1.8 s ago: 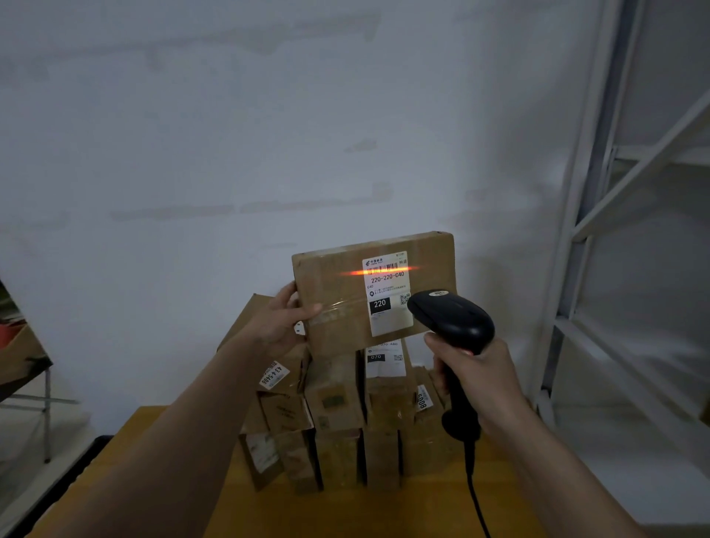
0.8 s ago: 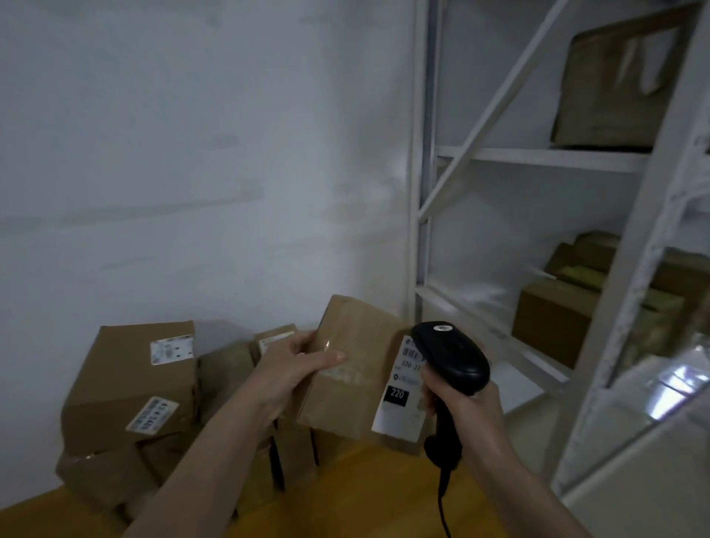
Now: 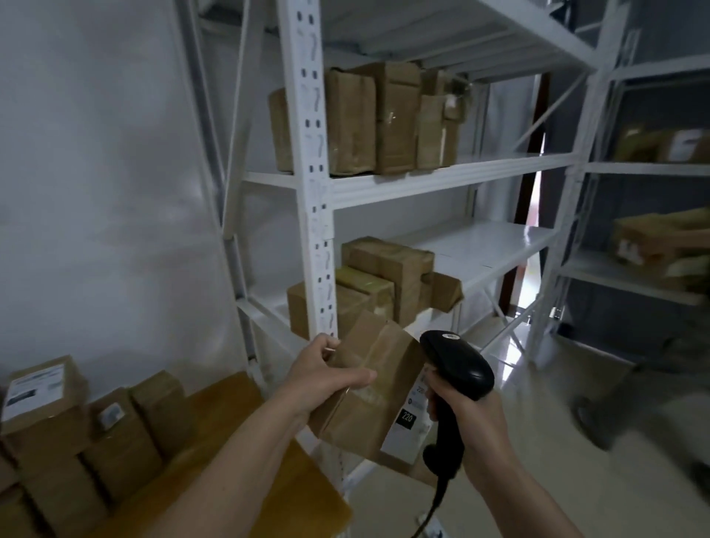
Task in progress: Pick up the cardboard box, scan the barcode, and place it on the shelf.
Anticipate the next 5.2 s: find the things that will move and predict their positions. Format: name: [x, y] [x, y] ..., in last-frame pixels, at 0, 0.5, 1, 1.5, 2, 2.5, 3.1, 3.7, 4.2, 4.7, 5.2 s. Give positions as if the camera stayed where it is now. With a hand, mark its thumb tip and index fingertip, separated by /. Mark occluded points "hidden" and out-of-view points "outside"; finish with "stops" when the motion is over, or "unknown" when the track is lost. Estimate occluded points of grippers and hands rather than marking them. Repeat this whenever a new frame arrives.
black barcode scanner: [453, 395] [552, 357] [544, 272] [532, 256] [496, 256] [473, 264] [482, 276] [351, 402] [245, 469] [172, 404] [167, 394]
flat taped cardboard box with 220 label: [379, 394] [503, 320] [505, 237] [488, 237] [453, 247] [436, 249] stops
left hand: [378, 378]/[351, 356] [512, 325]/[471, 307] [529, 262]/[490, 244] [509, 265]/[486, 236] [482, 271]/[468, 256] [463, 272]/[448, 259] [450, 288]/[461, 277] [275, 484]/[286, 460] outside [90, 442]/[8, 473] [88, 393]/outside
right hand: [425, 379]/[429, 391] [523, 336]/[536, 327] [528, 259]/[526, 249] [518, 242]/[515, 235] [485, 249]/[478, 248] [463, 257]/[458, 259] [466, 274]/[470, 275] [327, 413]/[331, 414] [206, 482]/[215, 483] [137, 408]/[141, 415] [140, 394]/[144, 402]

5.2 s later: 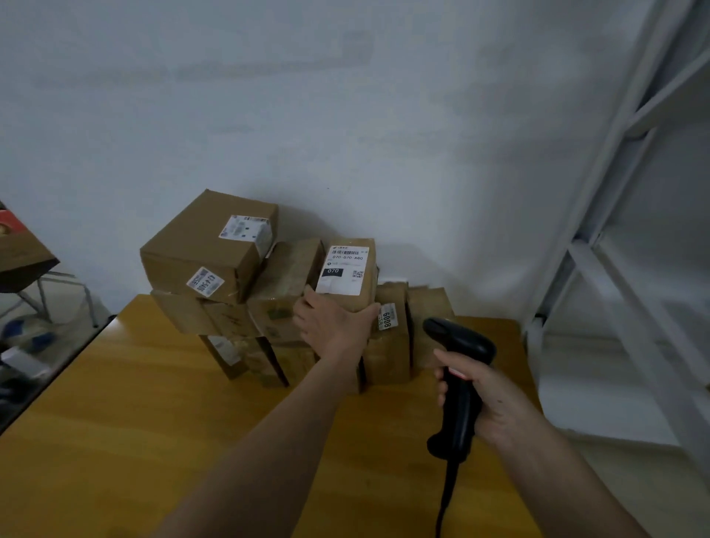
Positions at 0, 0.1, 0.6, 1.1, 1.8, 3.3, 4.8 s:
black barcode scanner: [459, 379] [463, 379] [423, 334] [428, 353] [423, 384] hidden hidden
narrow cardboard box with 070 label: [346, 277] [346, 275] [381, 294] [385, 310] [372, 272] outside hidden
left hand: [379, 304]/[303, 286] [376, 307]/[308, 291] [389, 360]/[334, 316] [368, 349]/[341, 343] [378, 332]/[344, 282] outside unknown
right hand: [430, 362]/[428, 366] [433, 359]/[434, 363] [392, 323]/[399, 307] [380, 357]/[395, 321] [373, 355]/[387, 378] unknown

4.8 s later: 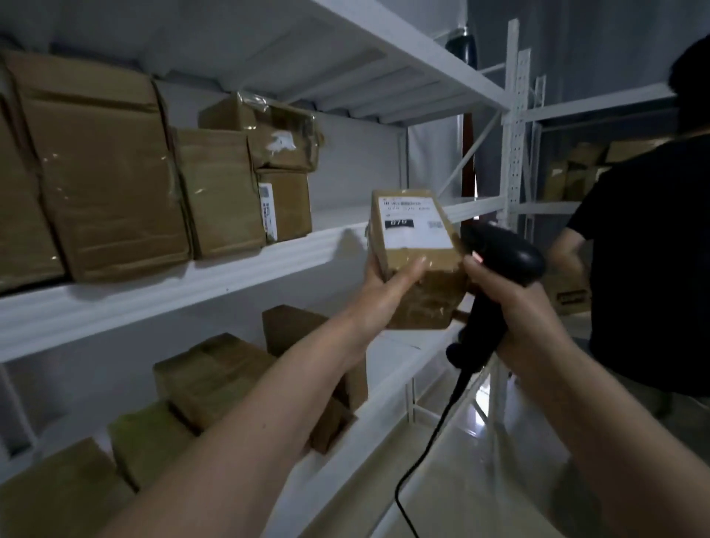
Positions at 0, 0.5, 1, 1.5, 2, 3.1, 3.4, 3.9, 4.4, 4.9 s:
black barcode scanner: [491, 288] [417, 167] [388, 186] [387, 279] [242, 519] hidden hidden hidden hidden hidden
narrow cardboard box with 070 label: [415, 255] [367, 176] [349, 191] [339, 198] stops
left hand: [430, 259]/[400, 246] [349, 192]/[344, 175] [331, 191]/[325, 177] [327, 276]/[330, 270] [140, 532]/outside unknown
right hand: [463, 270]/[460, 250] [391, 138]/[388, 145] [367, 158]/[365, 164] [359, 265]/[363, 263] outside unknown

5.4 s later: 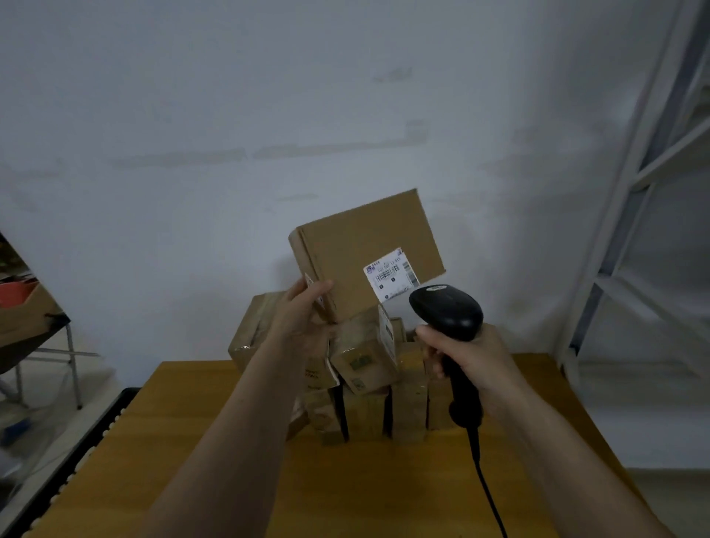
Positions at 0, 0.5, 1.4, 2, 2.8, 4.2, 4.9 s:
black barcode scanner: [455, 346] [483, 358] [544, 440] outside hidden hidden hidden
wide cardboard box with two white stickers: [367, 253] [381, 247] [463, 321] outside hidden hidden hidden
left hand: [336, 283]/[329, 273] [344, 280]/[339, 258] [415, 345]/[413, 327] outside unknown
right hand: [415, 333]/[421, 341] [441, 348]/[445, 355] [498, 417]/[511, 401] outside unknown

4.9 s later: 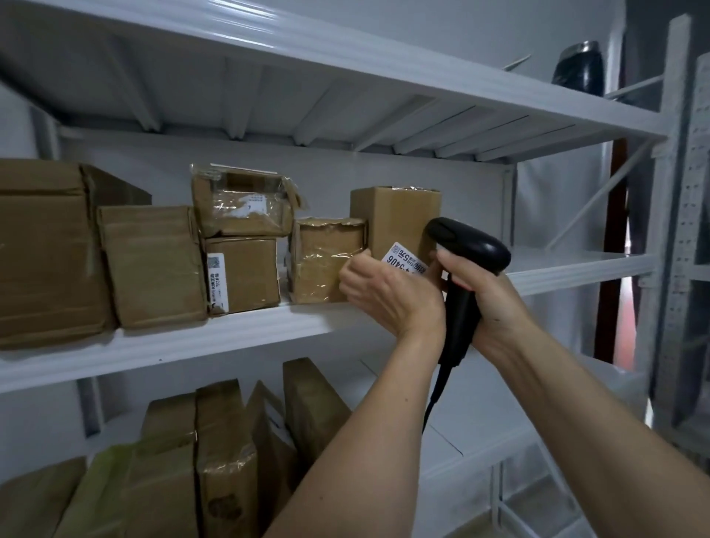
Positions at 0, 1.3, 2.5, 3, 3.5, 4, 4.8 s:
black barcode scanner: [464, 283] [320, 503] outside outside outside outside outside
left hand: [409, 271]/[366, 255] [262, 473]/[264, 466] unknown
right hand: [432, 259]/[429, 250] [285, 493]/[283, 476] unknown

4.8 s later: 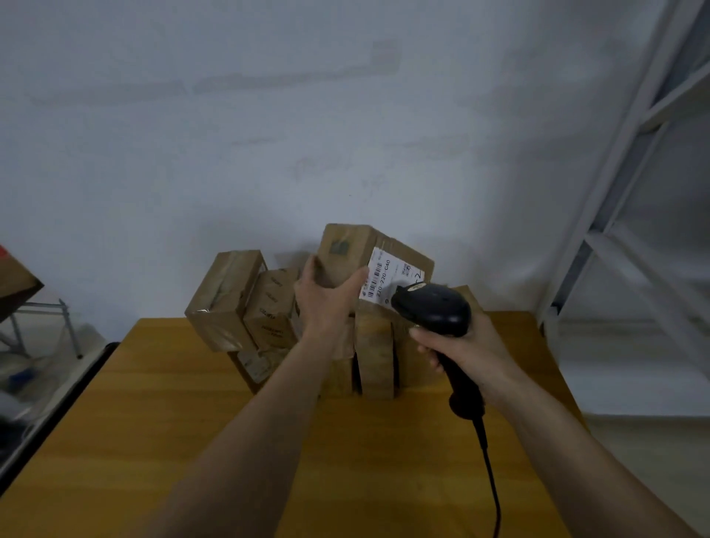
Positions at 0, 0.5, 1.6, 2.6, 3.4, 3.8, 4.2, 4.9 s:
black barcode scanner: [446, 338] [500, 352] outside hidden hidden hidden hidden hidden
small cardboard box with gray patch: [373, 270] [397, 285] [485, 351] outside hidden hidden hidden outside
left hand: [367, 269]/[320, 253] [408, 256]/[381, 231] [495, 352]/[463, 353] outside unknown
right hand: [409, 334]/[415, 329] [462, 354]/[470, 356] [645, 474]/[622, 441] unknown

